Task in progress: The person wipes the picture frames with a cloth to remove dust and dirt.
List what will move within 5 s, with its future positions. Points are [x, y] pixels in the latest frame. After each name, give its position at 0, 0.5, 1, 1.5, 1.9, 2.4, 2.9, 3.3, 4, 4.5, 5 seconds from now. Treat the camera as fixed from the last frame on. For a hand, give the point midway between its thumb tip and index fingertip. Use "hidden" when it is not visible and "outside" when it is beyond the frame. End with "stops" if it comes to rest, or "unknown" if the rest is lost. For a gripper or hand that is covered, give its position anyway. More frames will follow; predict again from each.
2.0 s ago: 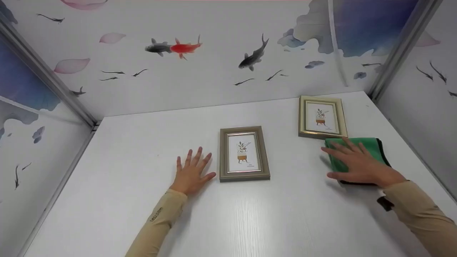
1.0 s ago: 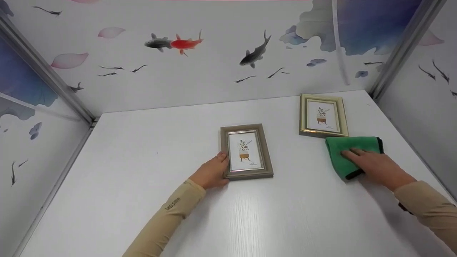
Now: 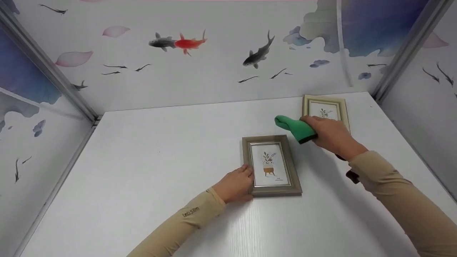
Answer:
gray-brown picture frame: [270, 165] [280, 172] stops
green cloth with black trim: [298, 129] [279, 141] [261, 141] [252, 140] [269, 139] [264, 139] [250, 141] [272, 137] [257, 148] [290, 146] [269, 147]
left hand: [256, 184] [265, 192] [263, 194] [261, 198] stops
right hand: [308, 131] [287, 143] [269, 145] [258, 146] [275, 142] [270, 143] [257, 145] [278, 141] [264, 157] [298, 156] [272, 157]

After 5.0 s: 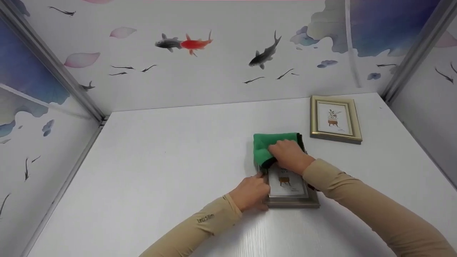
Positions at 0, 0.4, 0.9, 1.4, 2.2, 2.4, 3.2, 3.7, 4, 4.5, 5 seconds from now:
gray-brown picture frame: [286, 174] [286, 174] [285, 174] [273, 167] stops
green cloth with black trim: [275, 148] [260, 150] [289, 144] [283, 133] [297, 169] [298, 161] [287, 141] [300, 167] [301, 173] [295, 176] [284, 140]
left hand: [266, 202] [266, 203] [268, 201] [258, 190] stops
right hand: [278, 158] [266, 159] [296, 153] [291, 138] [302, 179] [303, 170] [294, 150] [303, 175] [307, 183] [304, 180] [292, 144]

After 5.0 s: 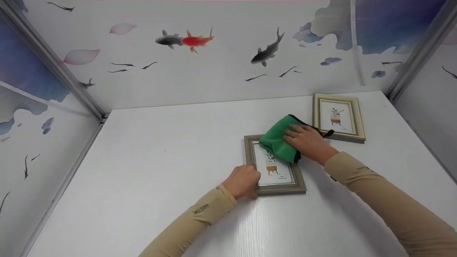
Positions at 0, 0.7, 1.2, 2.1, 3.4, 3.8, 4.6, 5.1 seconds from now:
green cloth with black trim: [286, 139] [296, 176] [291, 168] [251, 142] [258, 149] [258, 155] [266, 150] [276, 156]
right hand: [294, 143] [304, 183] [302, 174] [261, 151] [267, 161] [269, 164] [272, 163] [288, 168]

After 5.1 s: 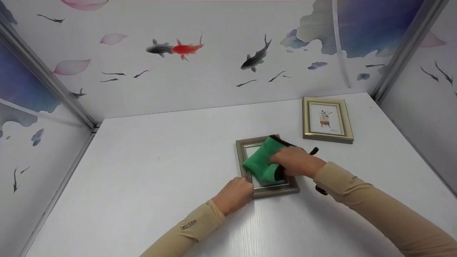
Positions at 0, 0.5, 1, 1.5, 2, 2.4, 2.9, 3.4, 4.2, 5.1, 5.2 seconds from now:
green cloth with black trim: [268, 159] [279, 166] [280, 168] [264, 168] [266, 171] [285, 172] [257, 182] [286, 177] [262, 190] [269, 208] [258, 211]
left hand: [253, 195] [245, 152] [247, 141] stops
right hand: [281, 170] [286, 180] [282, 181] [267, 182] [275, 183] [284, 185] [265, 190] [294, 190] [270, 198] [274, 213] [265, 214]

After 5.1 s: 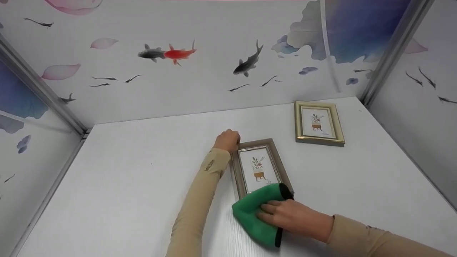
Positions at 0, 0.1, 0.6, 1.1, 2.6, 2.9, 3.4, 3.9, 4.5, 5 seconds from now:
green cloth with black trim: [263, 213] [253, 216] [254, 204] [241, 165] [231, 170] [237, 184] [233, 174] [234, 177] [255, 202] [268, 154]
left hand: [241, 145] [241, 145] [241, 145] [241, 144] [240, 144] [240, 144] [241, 144] [241, 143] [240, 145] [245, 183]
right hand: [268, 217] [259, 219] [256, 211] [242, 173] [236, 175] [241, 195] [240, 183] [240, 185] [261, 210] [280, 156]

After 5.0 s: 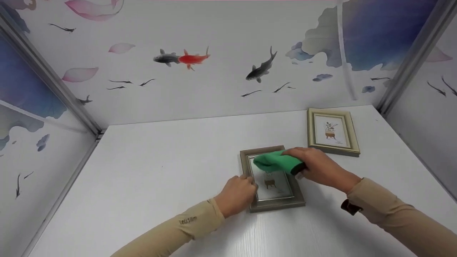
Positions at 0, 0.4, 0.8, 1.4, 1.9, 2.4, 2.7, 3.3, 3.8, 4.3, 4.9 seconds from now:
gray-brown picture frame: [271, 178] [271, 177] [275, 180] [275, 180] [275, 181] [280, 188] [281, 188] [283, 189] [283, 189] [259, 170] [215, 148]
green cloth with black trim: [279, 162] [263, 162] [258, 177] [258, 152] [259, 156] [260, 143] [257, 149] [247, 171] [272, 144] [295, 130] [334, 128]
left hand: [255, 190] [267, 206] [268, 210] [268, 209] [268, 209] [267, 212] [268, 212] [266, 211] [265, 209] [245, 189] [207, 168]
right hand: [292, 164] [278, 163] [265, 184] [262, 160] [265, 165] [268, 146] [267, 158] [260, 178] [280, 148] [307, 136] [346, 129]

